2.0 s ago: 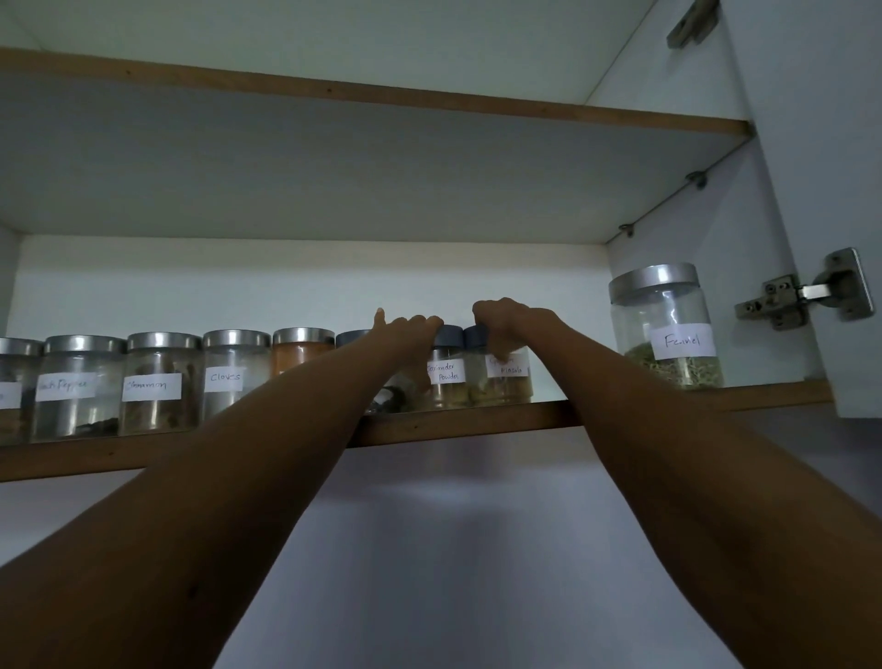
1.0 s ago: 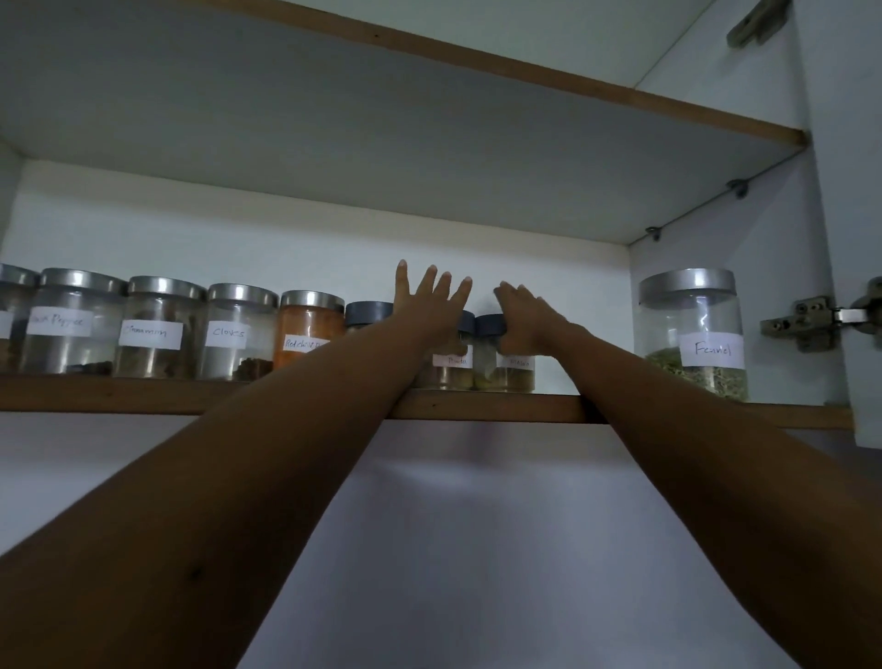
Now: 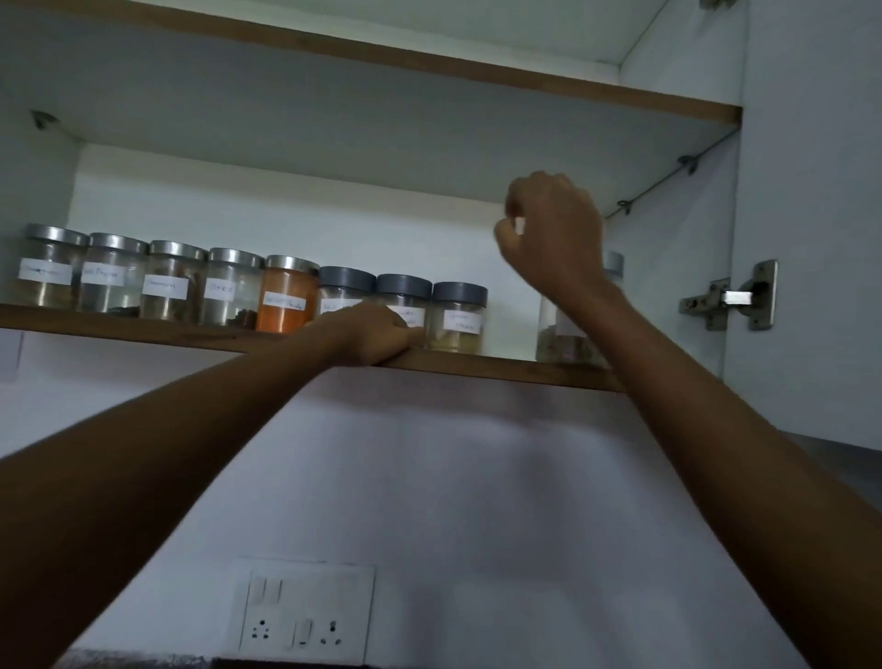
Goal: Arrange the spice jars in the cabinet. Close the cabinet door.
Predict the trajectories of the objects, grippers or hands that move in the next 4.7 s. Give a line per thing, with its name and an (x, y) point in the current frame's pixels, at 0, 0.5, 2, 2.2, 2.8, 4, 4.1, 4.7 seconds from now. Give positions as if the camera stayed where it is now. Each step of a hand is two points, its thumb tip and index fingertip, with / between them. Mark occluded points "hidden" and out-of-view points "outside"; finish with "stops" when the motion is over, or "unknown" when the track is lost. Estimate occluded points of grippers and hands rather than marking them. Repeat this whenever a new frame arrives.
fennel jar with silver lid: (572, 320) (580, 312) (510, 324) stops
right wooden cabinet door: (813, 221) (813, 221) (813, 221) (813, 221) (813, 221) (813, 221) (813, 221) outside
left hand: (425, 328)/(400, 358) (422, 335)/(405, 364) (422, 323)/(406, 347) (420, 324)/(399, 347) (412, 313)/(387, 338) (643, 410)/(603, 387) outside unknown
right hand: (514, 211)/(515, 210) (589, 331)/(586, 271) (523, 337)/(516, 288) (520, 340)/(514, 292) (511, 309)/(524, 263) unknown

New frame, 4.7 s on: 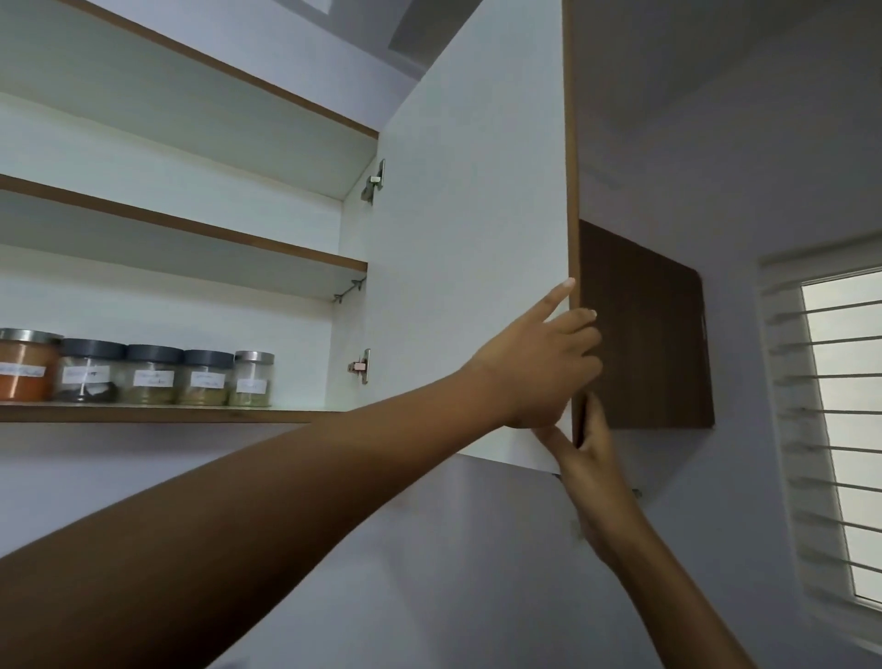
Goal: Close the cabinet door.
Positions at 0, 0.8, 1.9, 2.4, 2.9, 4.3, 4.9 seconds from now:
right wooden cabinet door: (471, 241) (424, 214) (297, 240) (274, 252) (274, 259) (265, 262) (241, 255)
left hand: (568, 391)/(582, 372) (455, 348)/(445, 361) (46, 372)/(81, 358) (22, 408)/(53, 366) (31, 414)/(58, 368) outside unknown
right hand: (530, 402)/(569, 357) (391, 402)/(419, 368) (11, 425)/(97, 382) outside/(58, 378) outside/(63, 384) (15, 486)/(63, 400) outside

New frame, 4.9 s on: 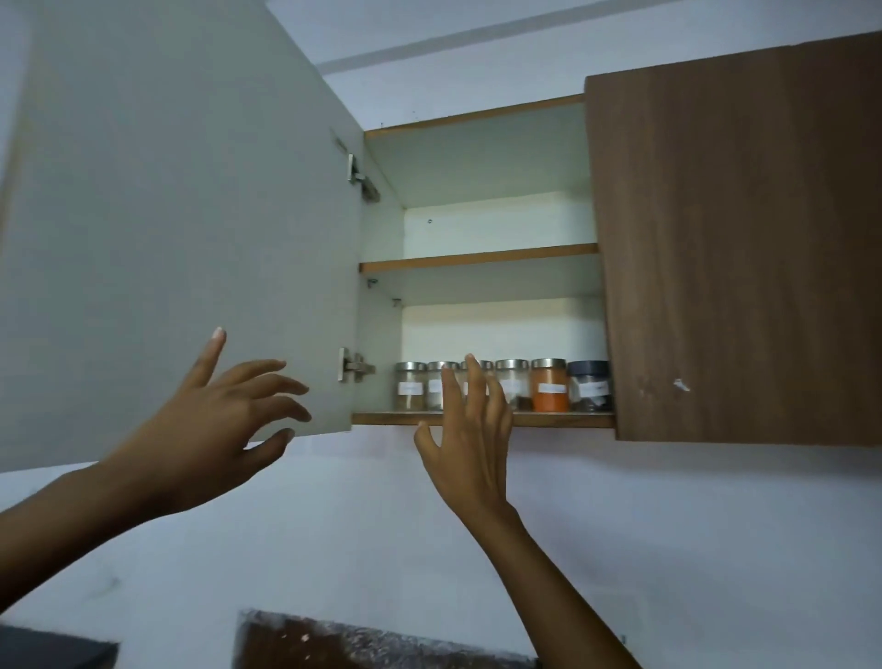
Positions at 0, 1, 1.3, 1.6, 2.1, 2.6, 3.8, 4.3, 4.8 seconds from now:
left wooden cabinet door: (186, 234) (136, 200) (150, 197) (207, 163) (347, 224) (449, 260) (453, 292) (444, 295) (445, 308)
left hand: (291, 433)/(300, 433) (16, 373)/(17, 349) (36, 374)/(36, 366) (150, 391)/(141, 339) (384, 396)/(362, 315) (570, 397)/(536, 323) (613, 420)/(581, 373) (607, 429)/(579, 386) (598, 430)/(577, 390)
right hand: (423, 428)/(442, 374) (5, 290)/(17, 234) (2, 284)/(30, 239) (109, 226)/(132, 180) (366, 246)/(379, 210) (545, 283)/(547, 253) (584, 355)/(602, 314) (584, 366)/(601, 330) (594, 389)/(616, 357)

